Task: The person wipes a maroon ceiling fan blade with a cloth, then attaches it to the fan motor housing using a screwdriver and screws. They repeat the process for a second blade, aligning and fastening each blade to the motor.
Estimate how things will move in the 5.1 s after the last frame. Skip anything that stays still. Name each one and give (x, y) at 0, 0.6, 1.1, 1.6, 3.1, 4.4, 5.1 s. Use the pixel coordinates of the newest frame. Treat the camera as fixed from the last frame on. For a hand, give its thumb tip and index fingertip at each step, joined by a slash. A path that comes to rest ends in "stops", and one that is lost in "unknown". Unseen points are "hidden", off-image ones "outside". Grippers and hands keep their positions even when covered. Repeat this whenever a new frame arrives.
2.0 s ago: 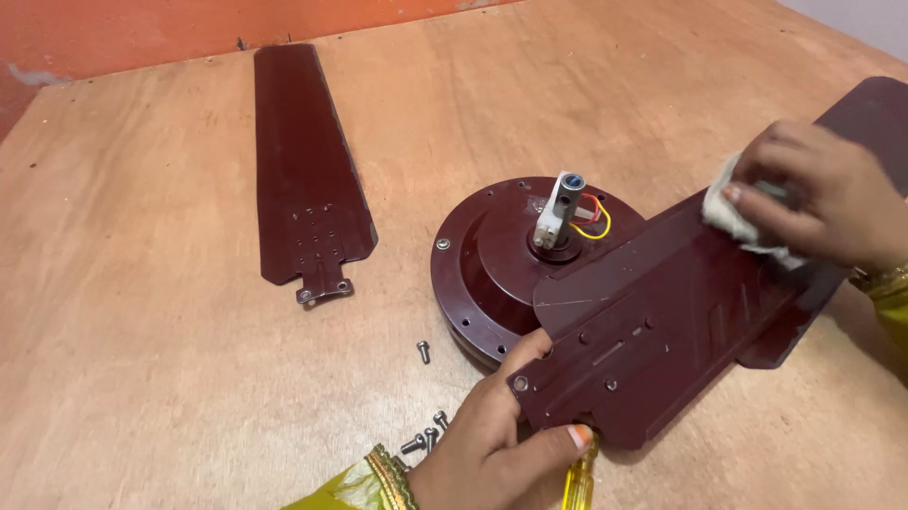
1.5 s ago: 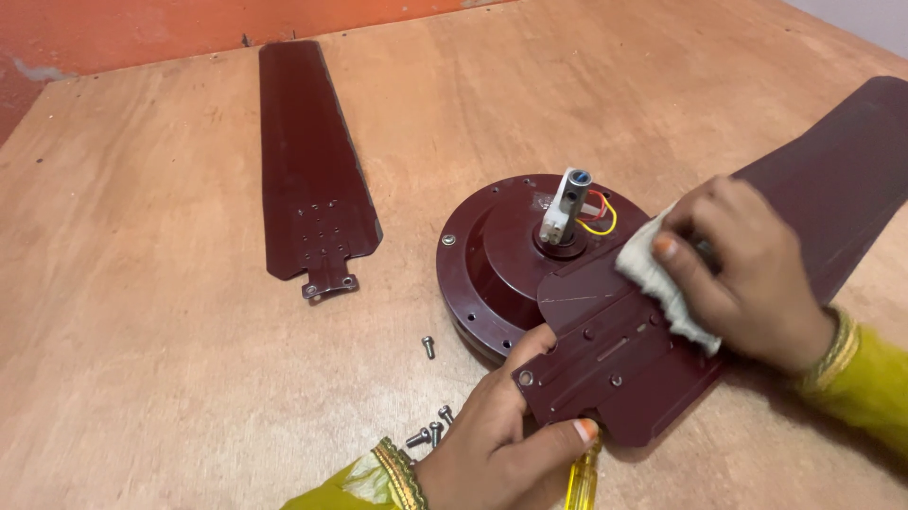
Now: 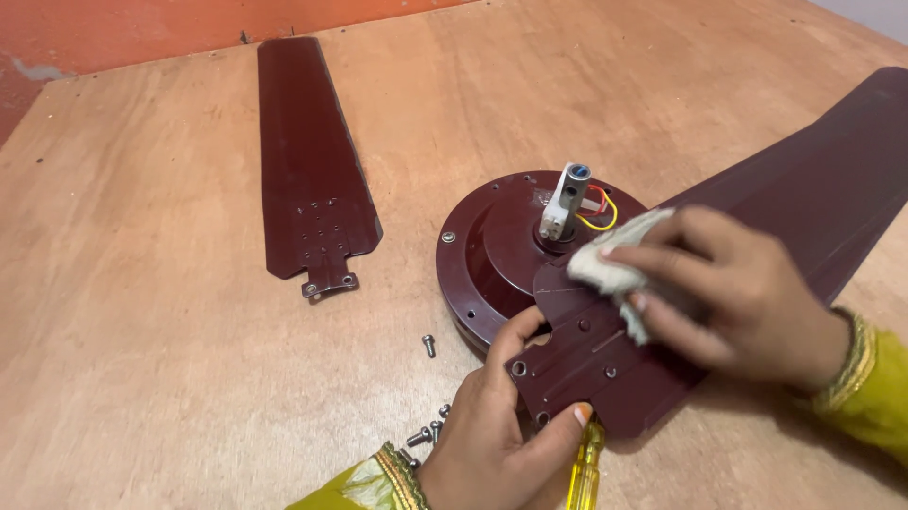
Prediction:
maroon fan blade: (738, 234) (727, 258) (742, 253) (724, 294) (720, 227) (714, 260) (726, 232)
off-white cloth: (613, 264) (853, 132) (629, 313) (653, 237) (572, 331) (765, 164) (630, 327)
left hand: (579, 410)/(547, 310) (589, 402)/(541, 311) (568, 434)/(573, 370) (563, 421)/(592, 370) (498, 318)/(547, 310) (523, 339)/(547, 313) (481, 324)/(544, 320)
right hand: (639, 299)/(614, 248) (838, 137)/(861, 129) (648, 344)/(639, 291) (676, 257)/(680, 222) (615, 384)/(559, 369) (759, 161)/(773, 135) (676, 374)/(655, 343)

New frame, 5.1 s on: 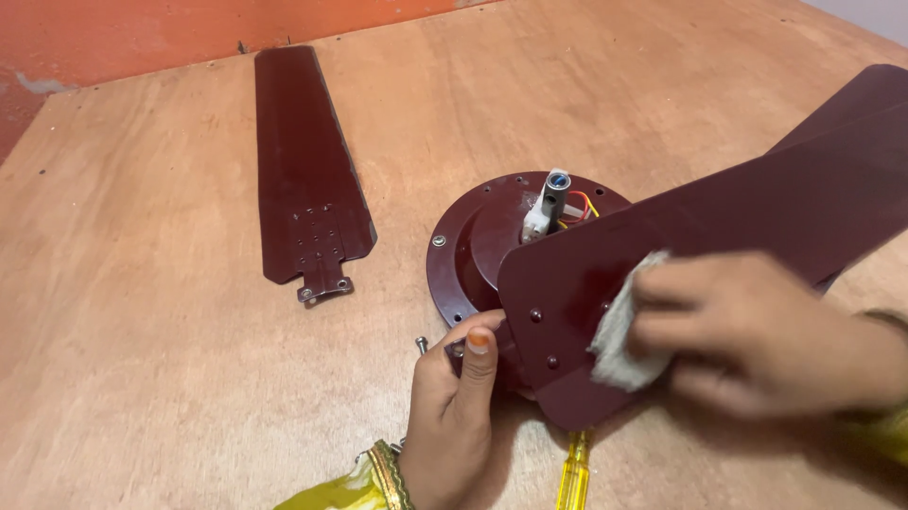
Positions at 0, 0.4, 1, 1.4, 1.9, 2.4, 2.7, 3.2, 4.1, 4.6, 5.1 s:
maroon fan blade: (717, 234) (692, 264) (716, 246) (714, 236) (717, 236) (707, 260) (702, 265) (727, 244) (709, 265) (725, 237) (727, 230)
off-white cloth: (624, 329) (718, 205) (534, 372) (571, 260) (573, 317) (627, 236) (792, 159) (588, 329) (765, 214) (572, 339) (589, 318)
left hand: (474, 327)/(538, 322) (474, 326)/(538, 322) (451, 329)/(524, 324) (489, 334)/(535, 324) (487, 329)/(539, 325) (533, 355)/(545, 325) (532, 353)/(549, 327) (540, 354)/(551, 326) (547, 361)/(551, 322) (522, 345)/(546, 322) (518, 345)/(548, 326)
right hand: (670, 375)/(649, 345) (717, 203)/(729, 165) (593, 461)/(536, 425) (597, 332)/(566, 282) (609, 389)/(577, 322) (655, 277)/(646, 227) (781, 170)/(819, 138) (617, 373)/(602, 328) (774, 219)/(812, 217) (609, 410)/(586, 367) (622, 375)/(603, 331)

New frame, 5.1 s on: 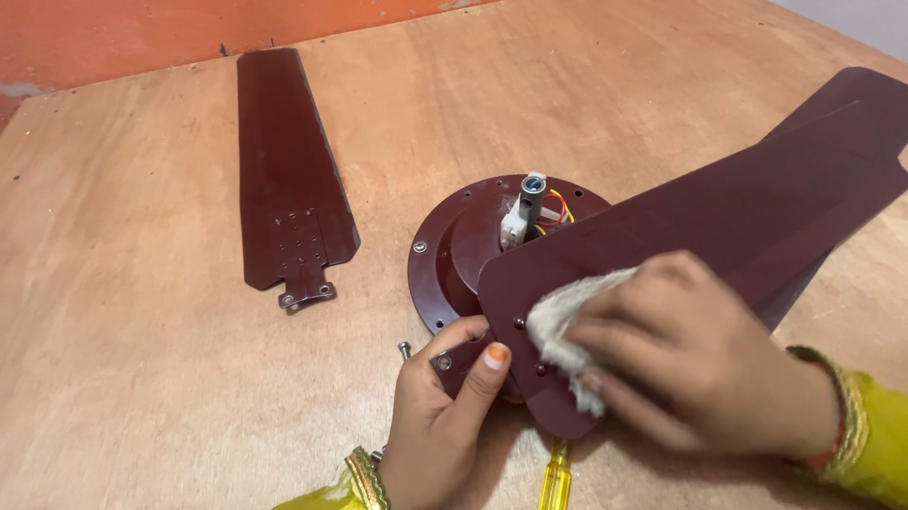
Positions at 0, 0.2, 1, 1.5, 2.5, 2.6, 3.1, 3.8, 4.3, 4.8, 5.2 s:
maroon fan blade: (695, 234) (700, 238) (678, 266) (660, 229) (138, 127) (140, 140) (160, 175) (167, 173) (159, 191) stops
off-white cloth: (565, 323) (531, 331) (730, 134) outside (731, 119) (712, 135) (622, 316) (581, 457) (598, 444) (614, 433) (614, 433)
yellow-handled screwdriver: (558, 470) (558, 470) (558, 470) (558, 470) (558, 470) (558, 470) (558, 470) (558, 470) (550, 451) (541, 472) (760, 279)
left hand: (494, 351)/(525, 331) (479, 342)/(523, 325) (515, 363)/(529, 326) (448, 323)/(449, 287) (127, 202)/(134, 193) (132, 235)/(140, 210) (194, 295)/(187, 258) (215, 301)/(219, 260) (327, 286)/(320, 275) (396, 343)/(391, 334) (376, 301)/(389, 298)
right hand: (598, 379)/(577, 336) (558, 431)/(518, 374) (750, 145)/(763, 133) outside (751, 132)/(751, 122) (735, 145)/(733, 127) (648, 366)/(633, 332) (615, 497)/(618, 467) (597, 502)/(558, 484) (592, 494)/(578, 500) (738, 295)/(721, 248)

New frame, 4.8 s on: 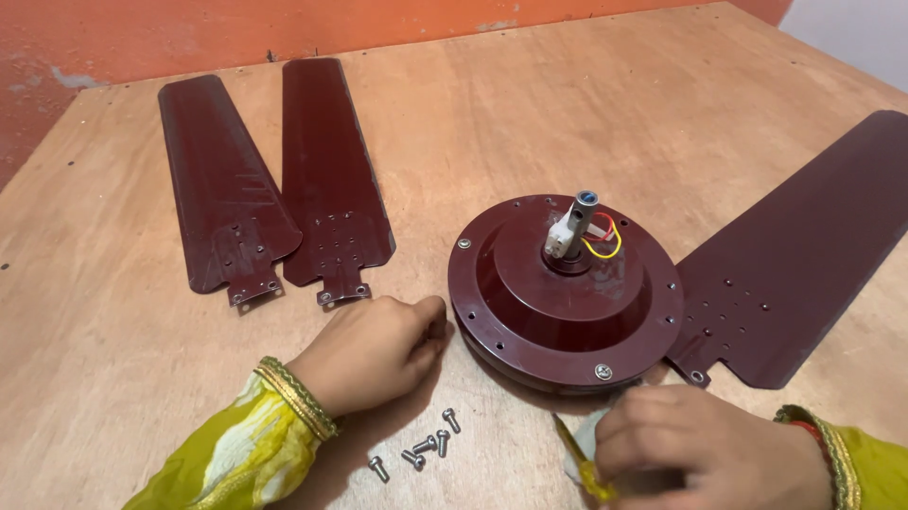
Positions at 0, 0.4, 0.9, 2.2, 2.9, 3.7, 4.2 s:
maroon fan blade: (332, 173) (332, 173) (332, 173) (358, 131) (387, 139) (392, 139) (396, 137)
yellow-handled screwdriver: (586, 470) (812, 296) (665, 282) (659, 248) (670, 252) stops
left hand: (434, 342)/(428, 333) (415, 301)/(426, 299) (380, 258)/(387, 258) (442, 197)/(422, 200) (499, 201)/(494, 204) (456, 192)/(437, 253) (432, 183)/(438, 219)
right hand: (627, 500)/(613, 505) (781, 313)/(766, 267) (646, 344)/(641, 253) (644, 272)/(611, 216) (656, 277)/(627, 219) (648, 282)/(627, 225) (656, 279)/(638, 224)

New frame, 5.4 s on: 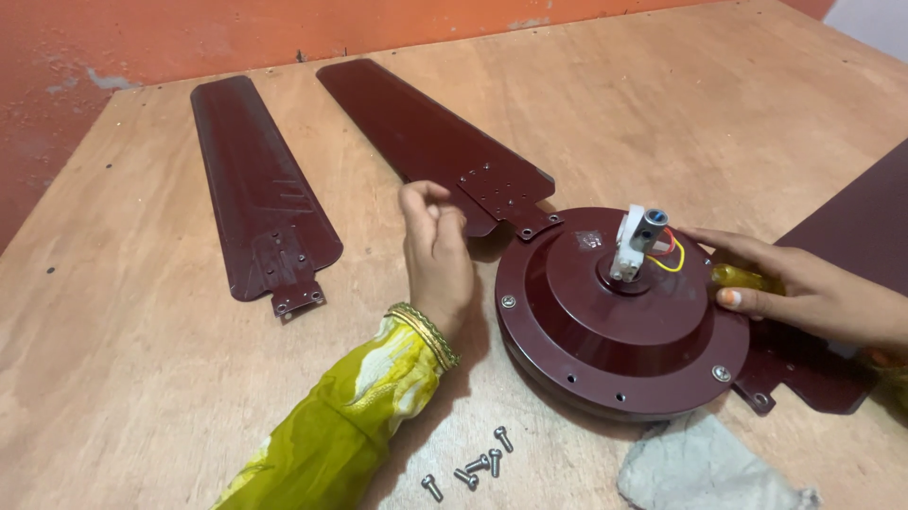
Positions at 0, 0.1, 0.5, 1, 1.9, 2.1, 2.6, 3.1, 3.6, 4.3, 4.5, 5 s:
left hand: (452, 218)/(447, 199) (466, 218)/(472, 204) (504, 181)/(498, 160) (539, 210)/(537, 193) (531, 225)/(540, 212) (528, 229)/(540, 216) (536, 226)/(525, 214) (534, 227)/(524, 212) (535, 225)/(532, 217) (536, 228)/(536, 217) (531, 227)/(530, 206) (531, 231)/(533, 220)

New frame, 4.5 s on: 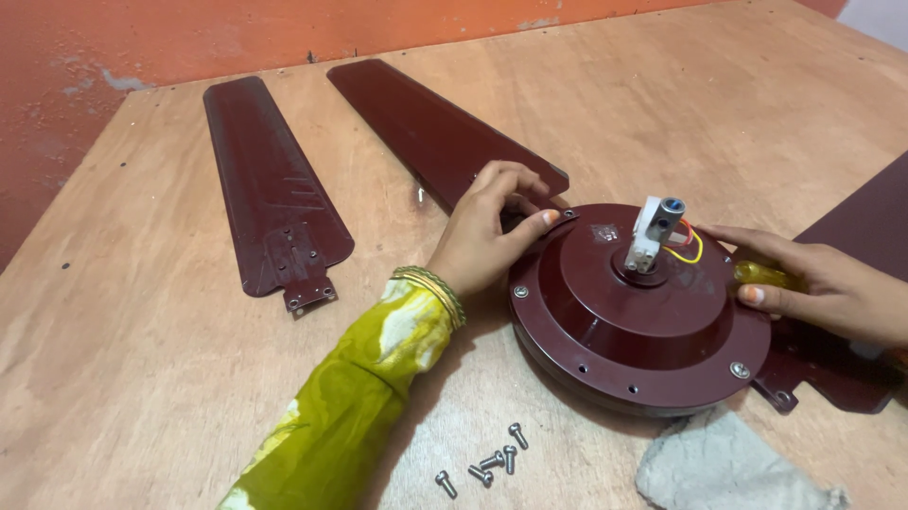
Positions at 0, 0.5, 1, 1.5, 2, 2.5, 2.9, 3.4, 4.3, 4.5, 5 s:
left hand: (545, 222)/(544, 201) (545, 226)/(547, 215) (539, 223)/(542, 202) (553, 228)/(538, 223) (546, 227)/(543, 223) (541, 229)/(544, 219) (540, 228)/(544, 222) (544, 229)/(540, 224) (540, 230)/(536, 222) (501, 251)/(501, 243) (555, 452)/(512, 421)

